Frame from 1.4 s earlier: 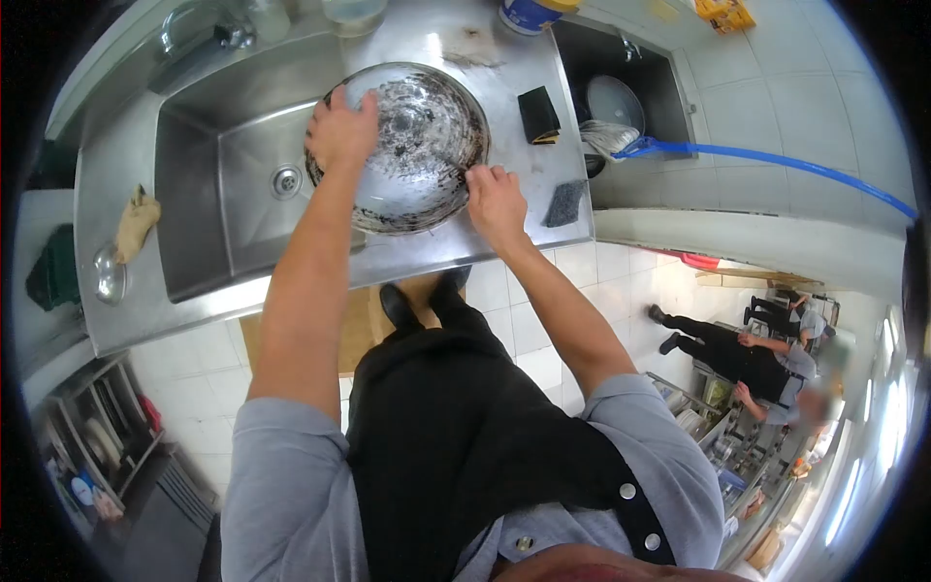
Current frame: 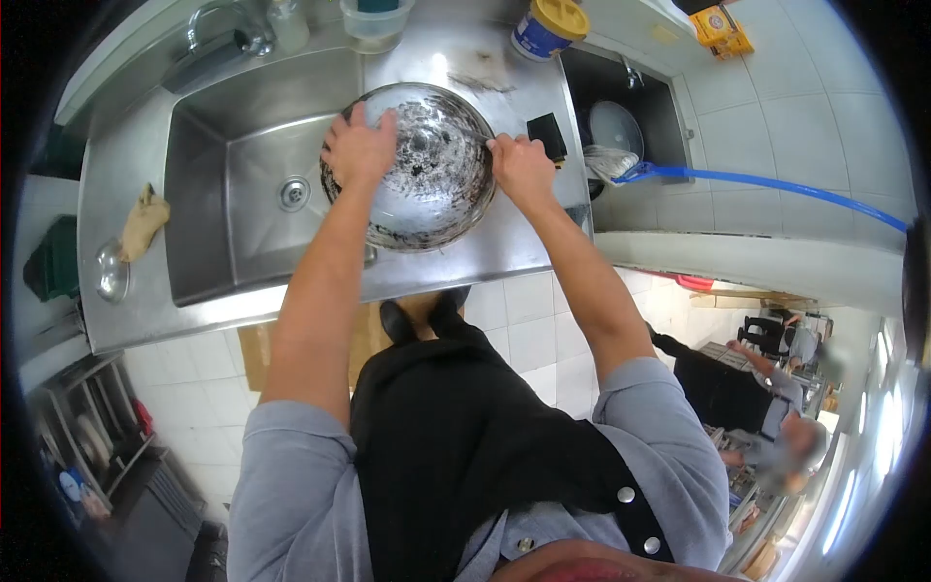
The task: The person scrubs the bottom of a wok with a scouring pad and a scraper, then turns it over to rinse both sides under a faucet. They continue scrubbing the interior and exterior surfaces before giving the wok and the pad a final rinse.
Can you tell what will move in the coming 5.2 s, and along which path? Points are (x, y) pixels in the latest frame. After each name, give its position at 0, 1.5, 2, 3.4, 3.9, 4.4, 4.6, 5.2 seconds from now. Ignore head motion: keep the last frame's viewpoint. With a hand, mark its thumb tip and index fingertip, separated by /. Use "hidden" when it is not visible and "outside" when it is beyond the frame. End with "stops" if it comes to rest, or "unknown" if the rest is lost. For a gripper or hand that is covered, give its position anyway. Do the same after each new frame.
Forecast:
orange-handled scraper: (489, 143) (488, 146) (532, 183) (534, 226) stops
black scouring pad with yellow sponge: (547, 135) (547, 135) (547, 135) (544, 149) (473, 207) (482, 227) (459, 195) (441, 195)
left hand: (389, 113)/(355, 105) (390, 113)/(356, 105) (389, 116)/(357, 105) (405, 108)/(373, 90) (478, 180)/(477, 186) (469, 212)/(461, 195) (447, 108)/(439, 84) (447, 111)/(436, 83)
right hand: (490, 144)/(500, 150) (488, 153)/(495, 157) (537, 189)/(540, 191) (539, 149)/(553, 149) (503, 199)/(515, 195) (470, 224)/(479, 206) (444, 208)/(474, 186) (423, 210)/(443, 191)

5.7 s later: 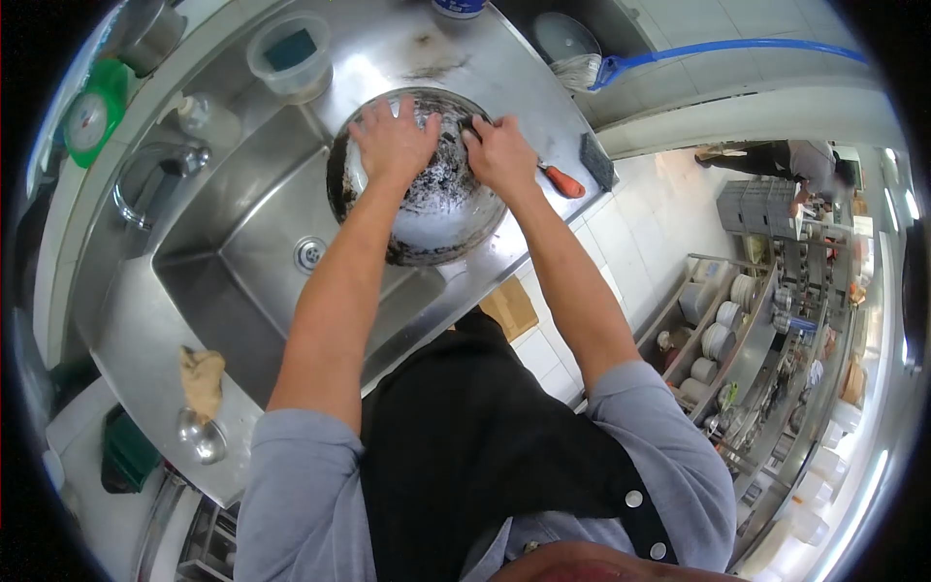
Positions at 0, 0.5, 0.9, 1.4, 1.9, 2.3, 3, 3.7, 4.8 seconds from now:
black scouring pad with yellow sponge: (473, 128) (485, 174) (488, 187) (488, 155) (489, 128) (496, 158) (504, 157) (496, 177) (504, 148)
right hand: (465, 148)/(477, 131) (473, 192)/(482, 172) (477, 188)/(485, 169) (477, 173)/(487, 153) (477, 142)/(485, 124) (486, 177)/(492, 156) (494, 174)/(500, 154) (487, 197)/(488, 172) (499, 149)/(505, 144)

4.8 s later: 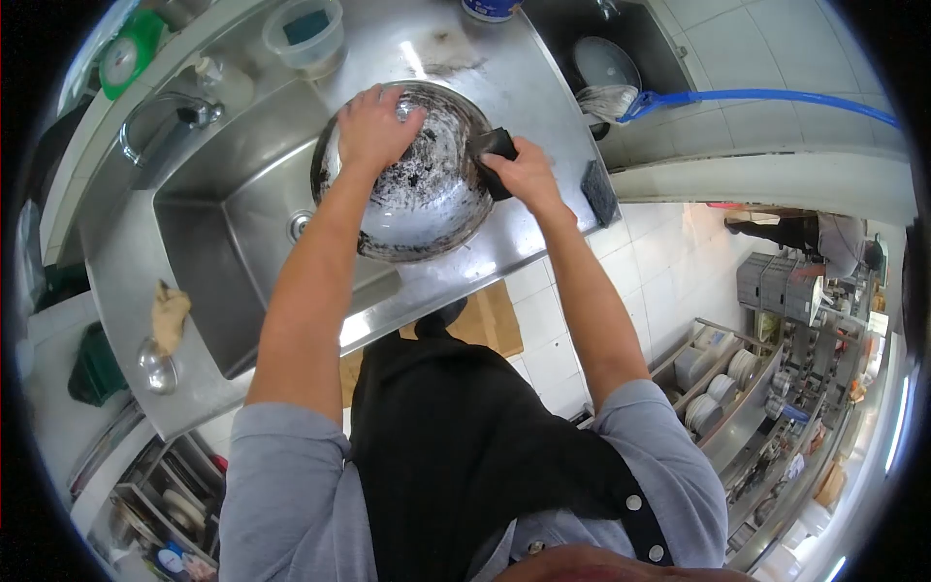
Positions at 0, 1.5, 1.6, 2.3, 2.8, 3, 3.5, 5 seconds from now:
black scouring pad with yellow sponge: (493, 157) (481, 128) (477, 185) (477, 182) (485, 159) (505, 112) (473, 163) (481, 181)
right hand: (485, 156)/(496, 154) (466, 130)/(480, 129) (463, 161)/(477, 152) (463, 167)/(475, 164) (474, 150)/(483, 149) (494, 109)/(514, 110) (463, 185)/(476, 158) (463, 196)/(478, 175)

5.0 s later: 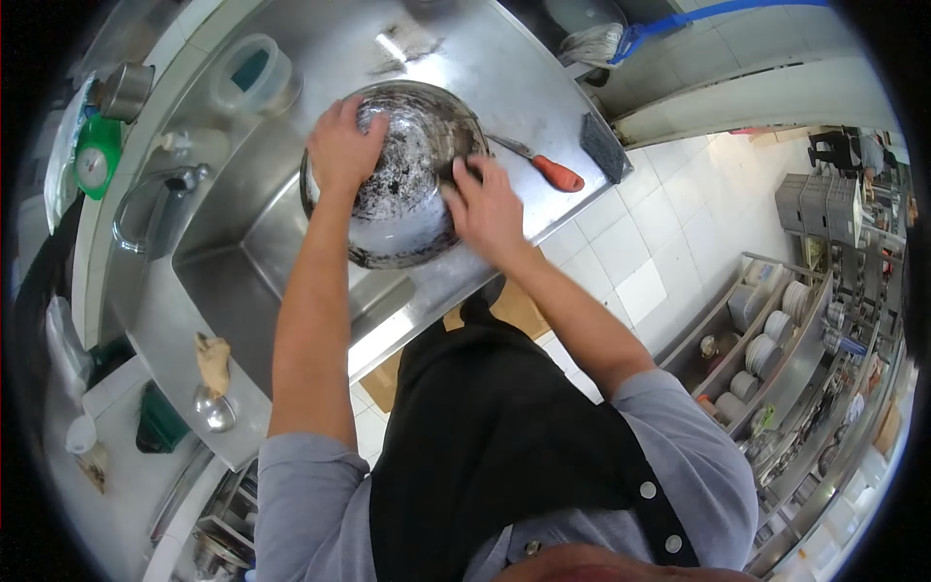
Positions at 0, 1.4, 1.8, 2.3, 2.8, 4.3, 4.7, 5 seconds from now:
black scouring pad with yellow sponge: (461, 170) (463, 175) (458, 166) (450, 184) (454, 146) (451, 122) (463, 135) (461, 119)
right hand: (446, 191)/(457, 165) (460, 200)/(461, 178) (460, 196)/(447, 171) (438, 206)/(445, 179) (440, 174)/(448, 146) (446, 134)/(450, 117) (458, 151)/(458, 133) (459, 130)/(459, 113)

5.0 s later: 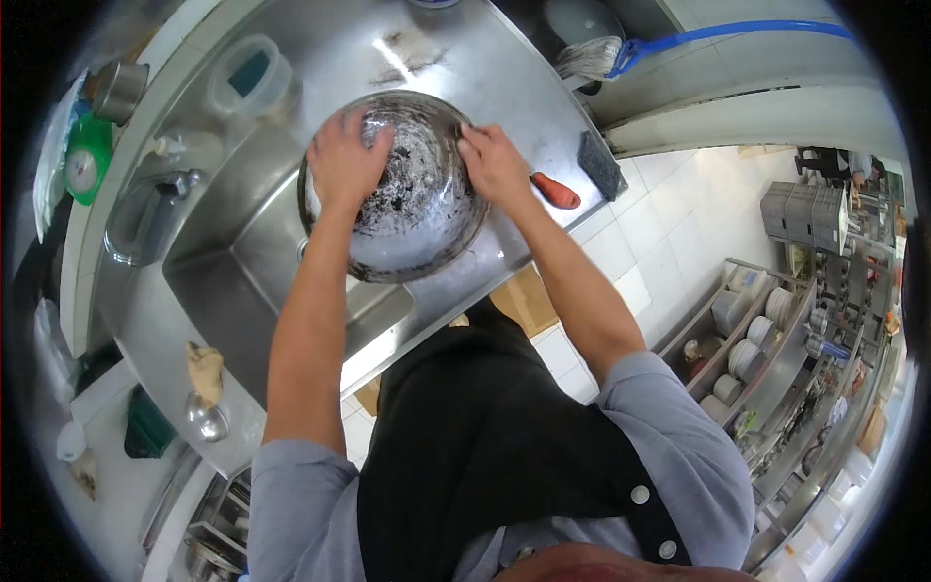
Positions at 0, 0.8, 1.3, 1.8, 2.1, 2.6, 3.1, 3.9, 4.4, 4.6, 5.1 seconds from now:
black scouring pad with yellow sponge: (464, 135) (454, 163) (446, 153) (438, 204) (446, 189) (451, 178) (436, 116) (451, 125) (480, 195) (464, 137) (456, 198)
right hand: (462, 146)/(463, 128) (448, 190)/(443, 165) (449, 177)/(442, 153) (445, 226)/(439, 207) (438, 210)/(440, 184) (441, 194)/(445, 171) (430, 142)/(434, 122) (445, 138)/(447, 124) (466, 208)/(469, 192) (462, 153)/(464, 137) (448, 200)/(453, 179)

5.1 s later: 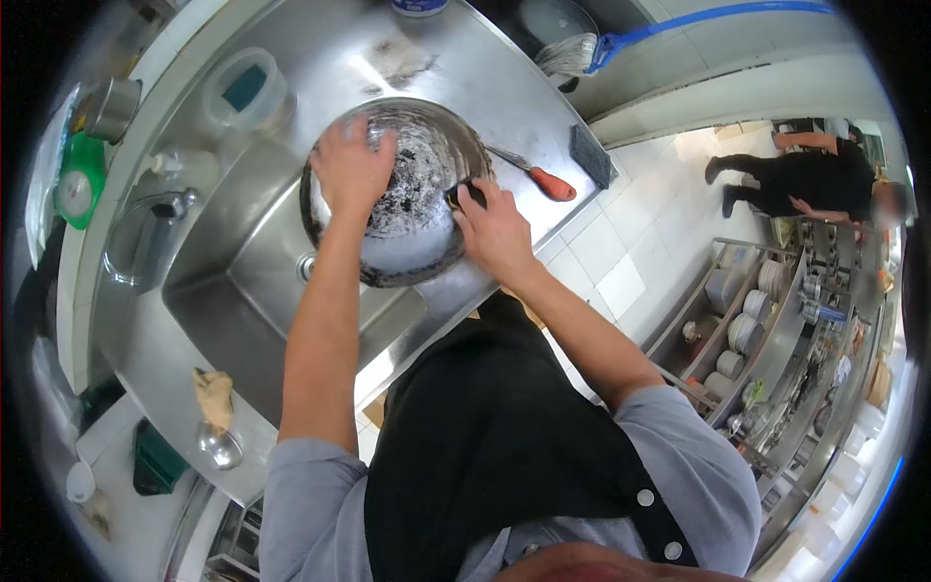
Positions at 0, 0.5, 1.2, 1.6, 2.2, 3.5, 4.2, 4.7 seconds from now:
scorched metal wok: (397, 192) (387, 193) (387, 195) (387, 193) (397, 191) (389, 192) (273, 265) (262, 271)
black scouring pad with yellow sponge: (464, 195) (451, 152) (453, 177) (457, 172) (479, 186) (447, 135) (208, 276) (216, 291)
left hand: (388, 135)/(359, 116) (387, 133)/(358, 114) (386, 137)/(359, 119) (387, 136)/(359, 116) (387, 133)/(359, 114) (240, 190)/(265, 198) (239, 328)/(252, 309) (247, 337)/(252, 313)
right hand: (457, 197)/(459, 178) (442, 176)/(443, 157) (445, 196)/(445, 174) (453, 183)/(453, 164) (471, 202)/(473, 181) (441, 138)/(443, 120) (220, 289)/(204, 278) (229, 297)/(213, 292)

